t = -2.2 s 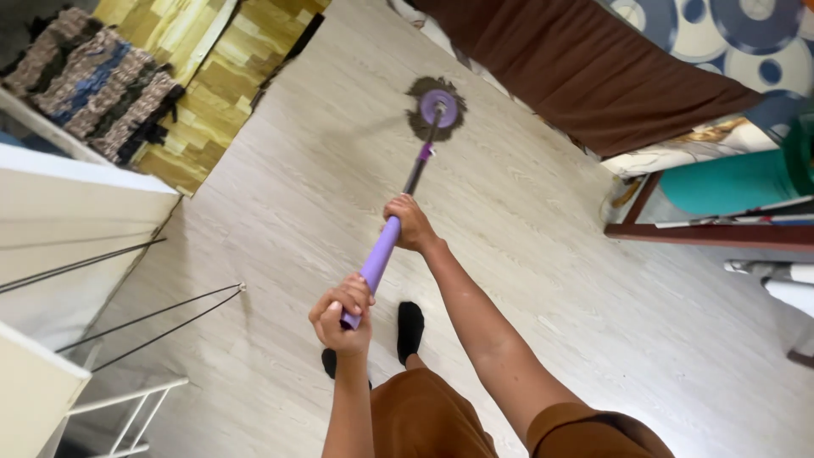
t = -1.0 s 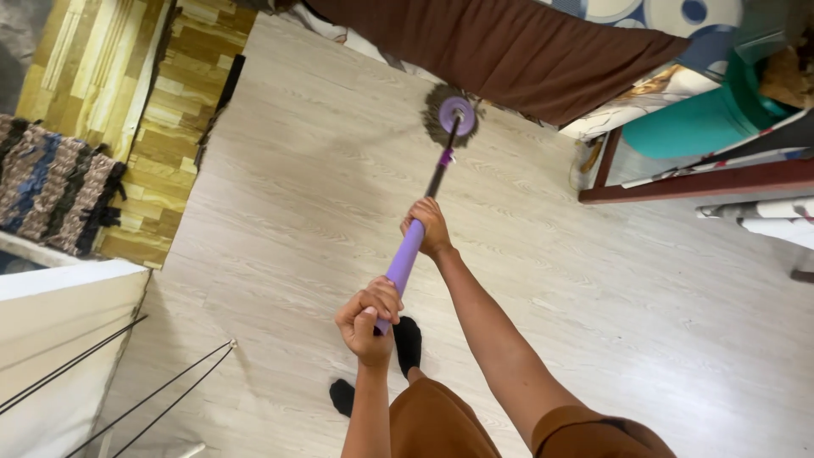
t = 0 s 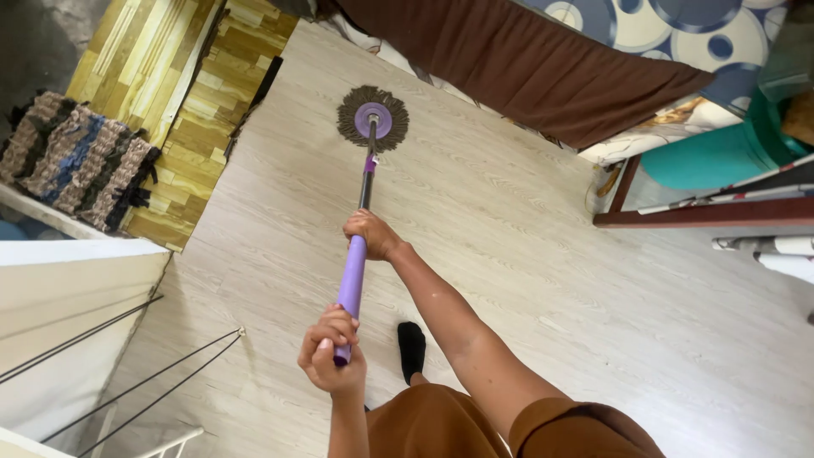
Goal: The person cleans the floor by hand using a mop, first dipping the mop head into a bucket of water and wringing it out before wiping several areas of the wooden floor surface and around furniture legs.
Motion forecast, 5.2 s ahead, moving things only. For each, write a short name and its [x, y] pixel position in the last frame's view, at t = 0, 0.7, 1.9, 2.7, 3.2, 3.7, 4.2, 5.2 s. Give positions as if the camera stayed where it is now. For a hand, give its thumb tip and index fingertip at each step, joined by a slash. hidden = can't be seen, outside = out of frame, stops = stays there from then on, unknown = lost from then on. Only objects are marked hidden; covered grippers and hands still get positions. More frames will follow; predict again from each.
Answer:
purple-handled spin mop: [365, 196] [484, 276] [512, 282] [522, 322] [588, 315] [608, 317] [491, 353] outside
left hand: [328, 343]/[341, 340] [414, 377]/[421, 391] [426, 387]/[436, 397] outside [529, 403]/[539, 418] [578, 416]/[589, 433] outside outside
right hand: [350, 244]/[357, 240] [453, 293]/[459, 294] [479, 301]/[480, 301] [457, 327]/[466, 326] [526, 316]/[533, 319] [544, 321]/[554, 323] [437, 347]/[442, 350] [322, 441]/[324, 440]

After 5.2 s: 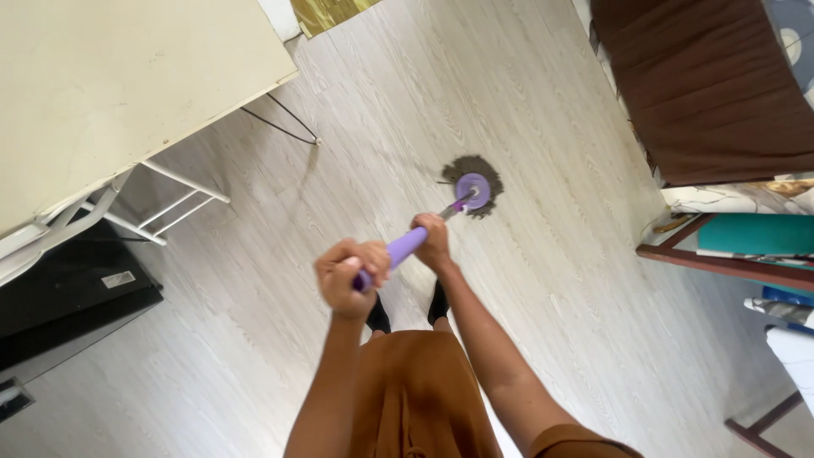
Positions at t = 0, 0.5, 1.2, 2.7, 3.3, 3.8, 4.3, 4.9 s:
purple-handled spin mop: [444, 215] [347, 202] [380, 156] [489, 280] [399, 302] [396, 276] [368, 332] [434, 328]
left hand: [353, 263]/[366, 271] [246, 336]/[260, 338] [340, 275]/[349, 280] outside/[408, 454] outside [364, 438]/[370, 434] outside outside
right hand: [411, 232]/[416, 231] [328, 235]/[331, 233] [374, 196]/[371, 194] [435, 302]/[439, 306] [374, 324]/[377, 328] [382, 294]/[384, 295] [343, 348]/[345, 351] [391, 341]/[393, 344]

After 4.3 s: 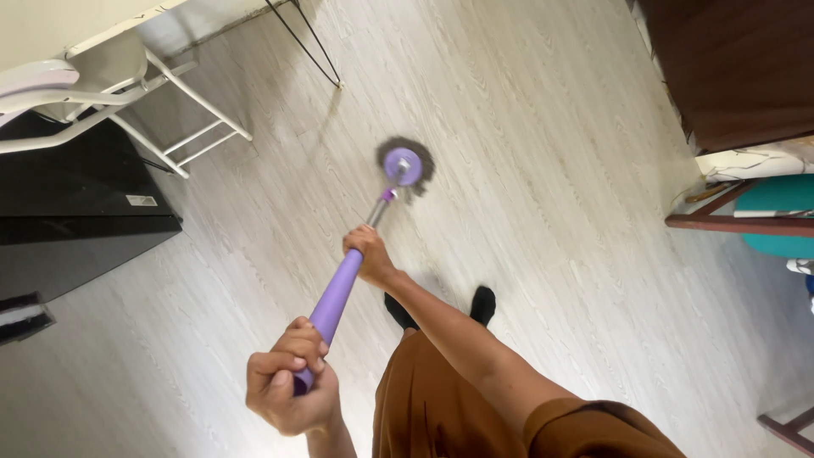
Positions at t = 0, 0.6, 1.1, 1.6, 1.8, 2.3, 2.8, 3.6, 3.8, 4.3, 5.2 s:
purple-handled spin mop: [376, 216] [444, 223] [398, 240] [466, 201] [503, 207] [479, 192] [454, 218] [470, 204] [522, 191] [559, 221] [650, 220]
left hand: [287, 372]/[296, 366] [342, 341]/[347, 349] [275, 390]/[241, 395] [357, 295]/[362, 300] [407, 280]/[411, 287] [405, 293]/[411, 298] [339, 313]/[344, 321] [359, 297]/[368, 291] [446, 275]/[452, 276] [505, 318]/[512, 322] [613, 281]/[612, 280]
right hand: [350, 255]/[352, 254] [400, 254]/[401, 255] [341, 277]/[346, 277] [423, 228]/[421, 232] [458, 232]/[460, 235] [437, 221]/[440, 225] [403, 243]/[408, 246] [410, 228]/[414, 230] [465, 215]/[468, 217] [480, 247]/[484, 249] [559, 229]/[566, 234]

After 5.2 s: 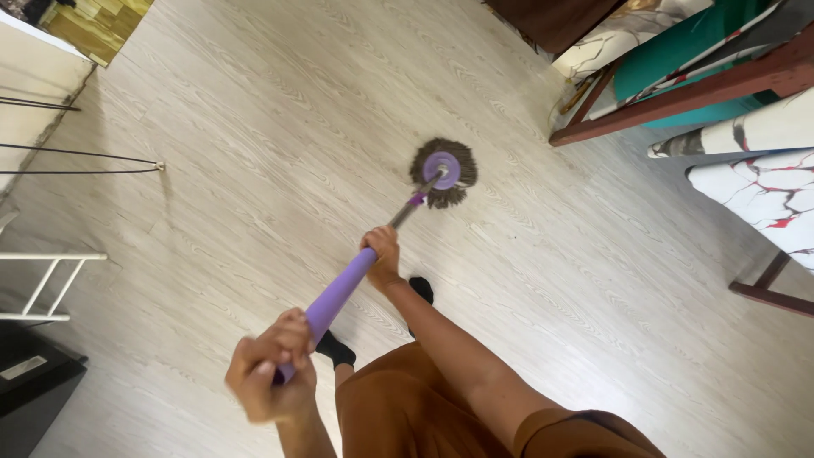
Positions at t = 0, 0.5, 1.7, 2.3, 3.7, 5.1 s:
purple-handled spin mop: [401, 218] [460, 156] [589, 291] [610, 312] [658, 298] [617, 323]
left hand: [269, 367]/[277, 360] [406, 274]/[411, 278] [523, 378]/[531, 387] [585, 445]/[596, 453] [588, 365]/[594, 370] [573, 370]/[572, 342]
right hand: [360, 244]/[364, 249] [439, 195]/[440, 192] [528, 293]/[534, 298] [525, 310]/[535, 315] [577, 307]/[586, 292] [553, 397]/[554, 376]

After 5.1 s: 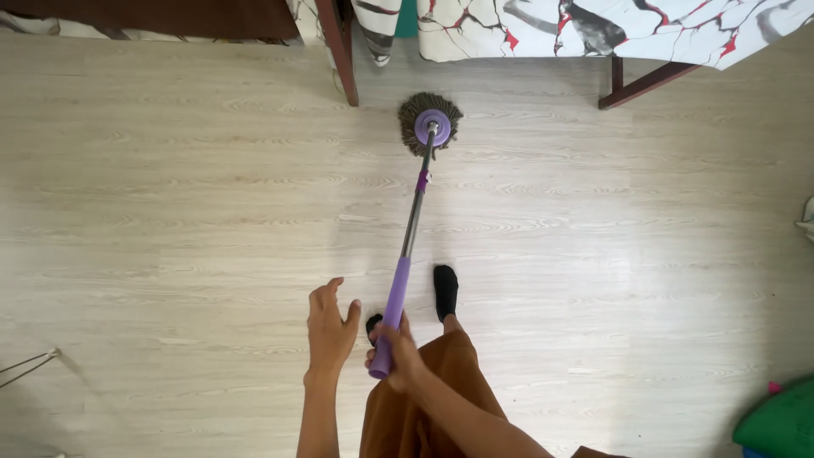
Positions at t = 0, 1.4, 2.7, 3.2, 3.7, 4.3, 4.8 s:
purple-handled spin mop: [412, 226] [452, 135] [507, 134] [478, 156] [569, 180] [388, 244] [390, 248]
left hand: [355, 299]/[340, 276] [407, 211]/[378, 232] [510, 207]/[510, 219] [551, 240]/[532, 241] [560, 269]/[542, 259] [414, 357]/[404, 352] [466, 330]/[464, 331]
right hand: [379, 330]/[397, 307] [399, 181]/[397, 189] [484, 175]/[491, 176] [478, 192]/[485, 194] [545, 206]/[547, 212] [380, 282]/[396, 271] [401, 279]/[413, 262]

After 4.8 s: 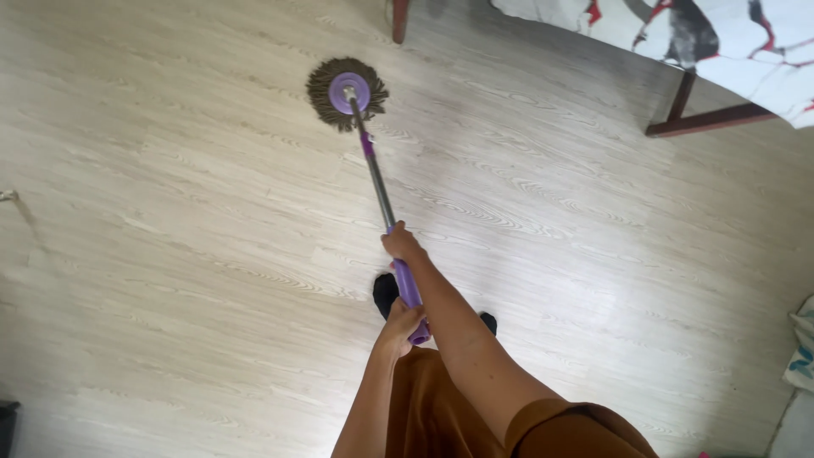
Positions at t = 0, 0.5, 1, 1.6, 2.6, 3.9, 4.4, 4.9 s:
purple-handled spin mop: [383, 198] [535, 253] [655, 266] [813, 220] outside outside outside outside
left hand: [434, 306]/[431, 306] [530, 364]/[517, 356] [619, 324]/[606, 286] [747, 235]/[774, 208] outside outside outside outside
right hand: [384, 235]/[402, 223] [502, 273]/[498, 280] [646, 277]/[635, 279] outside outside outside outside outside

